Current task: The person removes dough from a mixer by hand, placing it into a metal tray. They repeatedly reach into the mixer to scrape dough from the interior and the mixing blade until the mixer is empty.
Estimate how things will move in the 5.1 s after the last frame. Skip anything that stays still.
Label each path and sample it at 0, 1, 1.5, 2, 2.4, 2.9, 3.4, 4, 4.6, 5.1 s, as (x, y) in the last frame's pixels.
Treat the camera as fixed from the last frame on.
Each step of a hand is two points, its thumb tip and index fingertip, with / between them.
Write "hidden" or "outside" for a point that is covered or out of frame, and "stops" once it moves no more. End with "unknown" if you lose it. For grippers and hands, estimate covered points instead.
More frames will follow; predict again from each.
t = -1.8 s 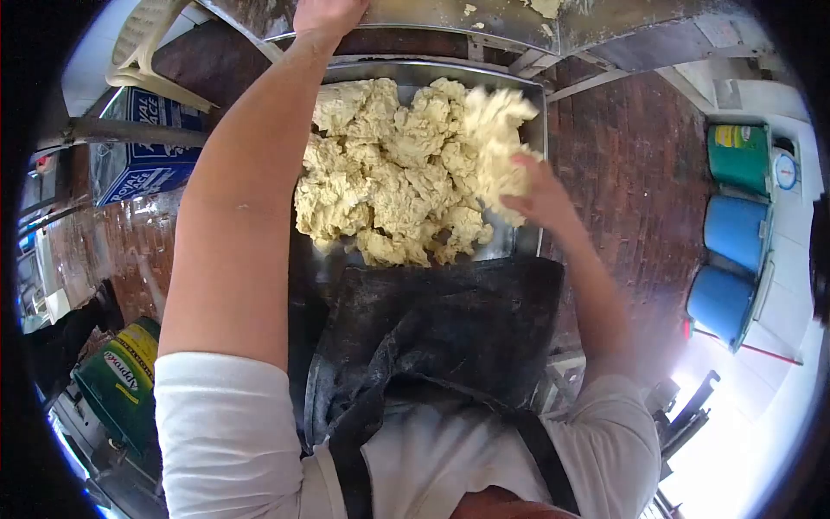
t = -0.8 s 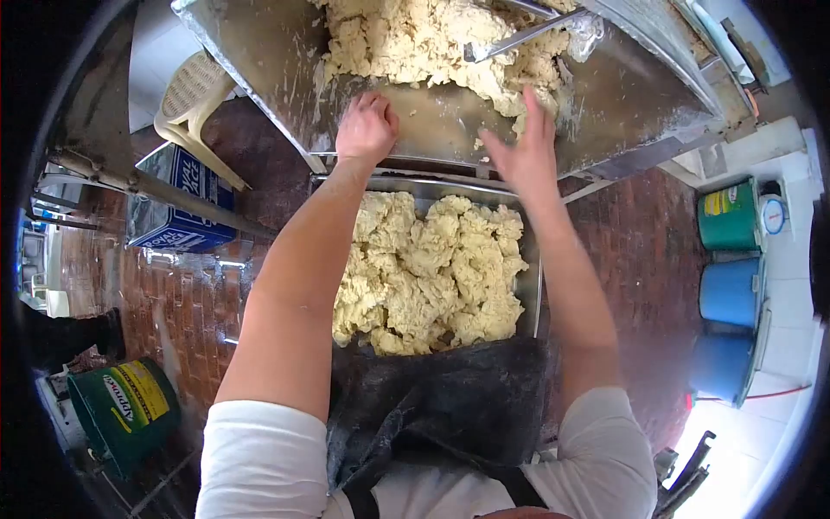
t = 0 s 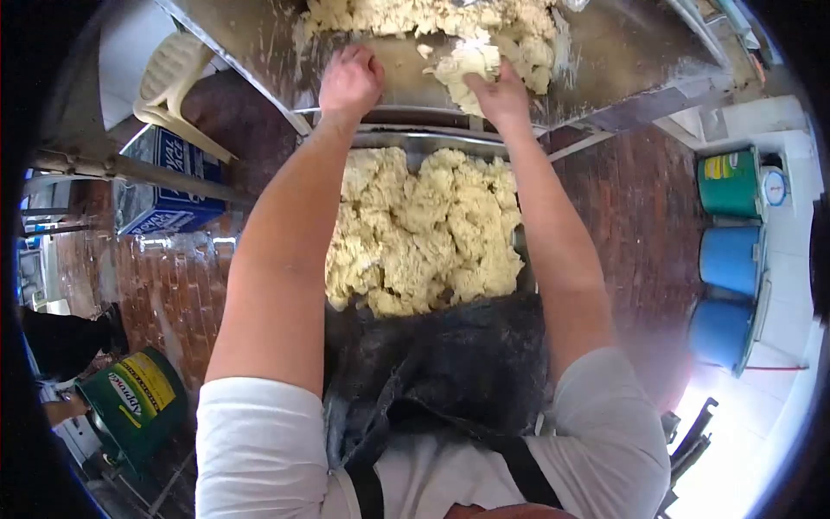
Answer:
large dough clump: hidden (487, 30) (487, 30) (487, 30) (487, 30) (480, 34) (466, 40) (466, 112) (449, 193) hidden
right hand: (466, 81)/(494, 63) (443, 138)/(436, 131) outside outside (489, 23)/outside outside (461, 8)/(476, 8) (460, 247)/(449, 206) (435, 179)/(452, 164) unknown

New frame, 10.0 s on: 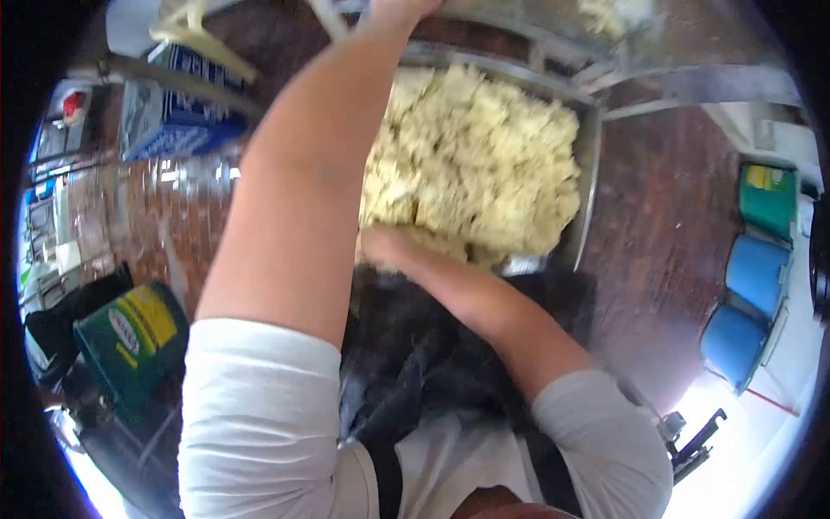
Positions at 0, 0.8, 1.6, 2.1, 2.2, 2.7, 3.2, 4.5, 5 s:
small dough piece: hidden hidden outside outside (537, 22) hidden hidden hidden hidden

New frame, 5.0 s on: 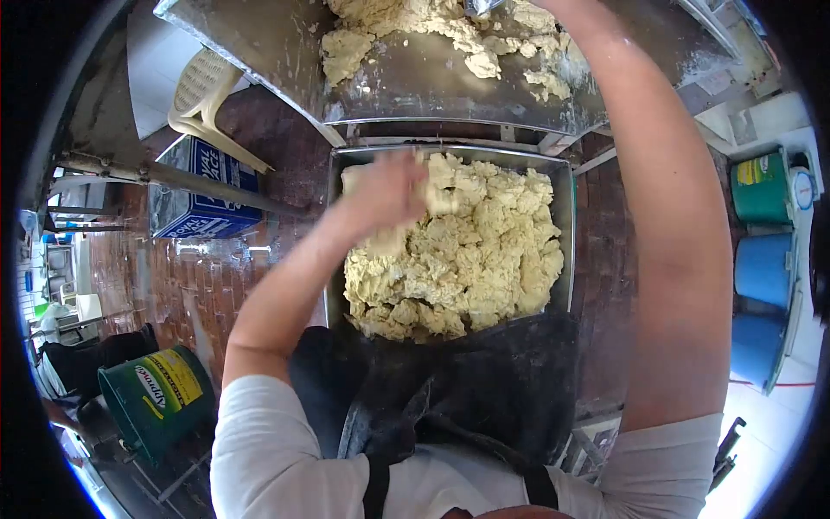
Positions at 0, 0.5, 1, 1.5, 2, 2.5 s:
dough clump: (345, 54) (351, 44) (365, 60) (396, 239) hidden hidden

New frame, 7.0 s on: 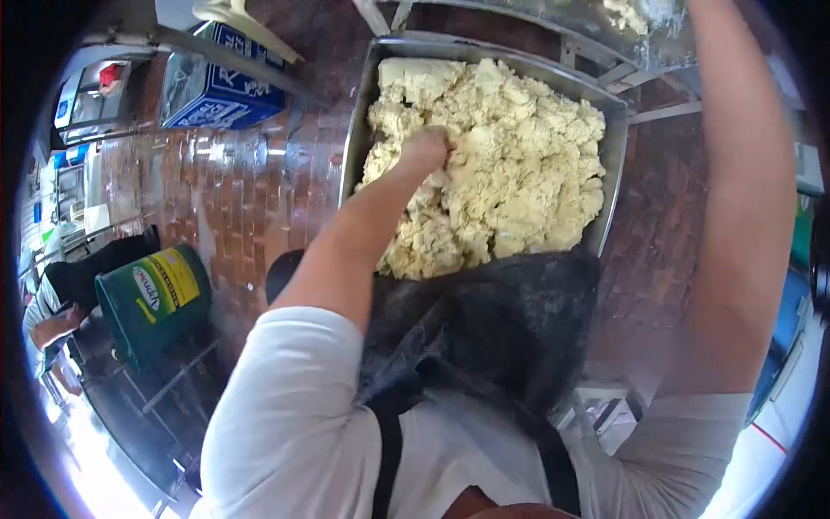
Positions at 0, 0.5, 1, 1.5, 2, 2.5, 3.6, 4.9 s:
dough clump: hidden outside outside outside (547, 107) hidden hidden hidden
small dough piece: (625, 16) (625, 16) (625, 16) (625, 16) (625, 16) hidden (581, 101) hidden

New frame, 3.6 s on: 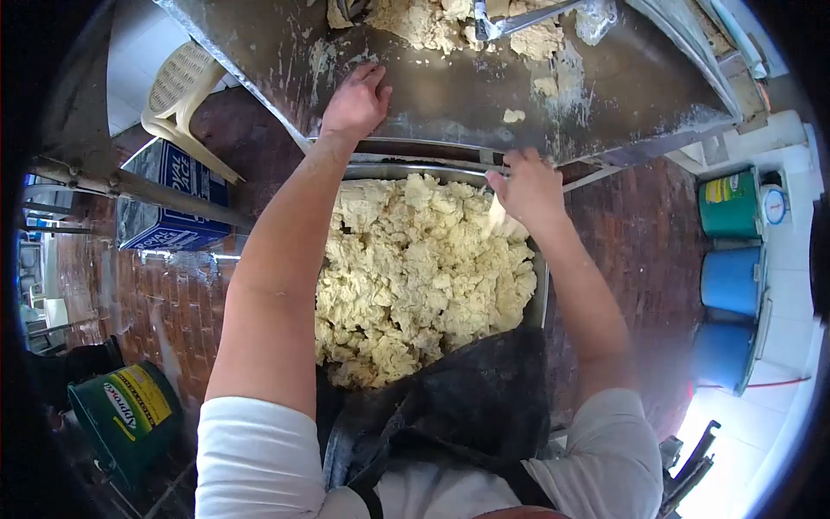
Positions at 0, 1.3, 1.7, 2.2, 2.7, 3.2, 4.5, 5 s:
metal mixing blade: (506, 25) (506, 25) (506, 25) (506, 25) (506, 25) (506, 25) outside outside
right hand: (502, 160)/(519, 142) (453, 67)/(466, 44) (475, 69)/(481, 53) (440, 68)/(452, 53) (515, 58)/(526, 54) (519, 118)/(526, 111) outside outside

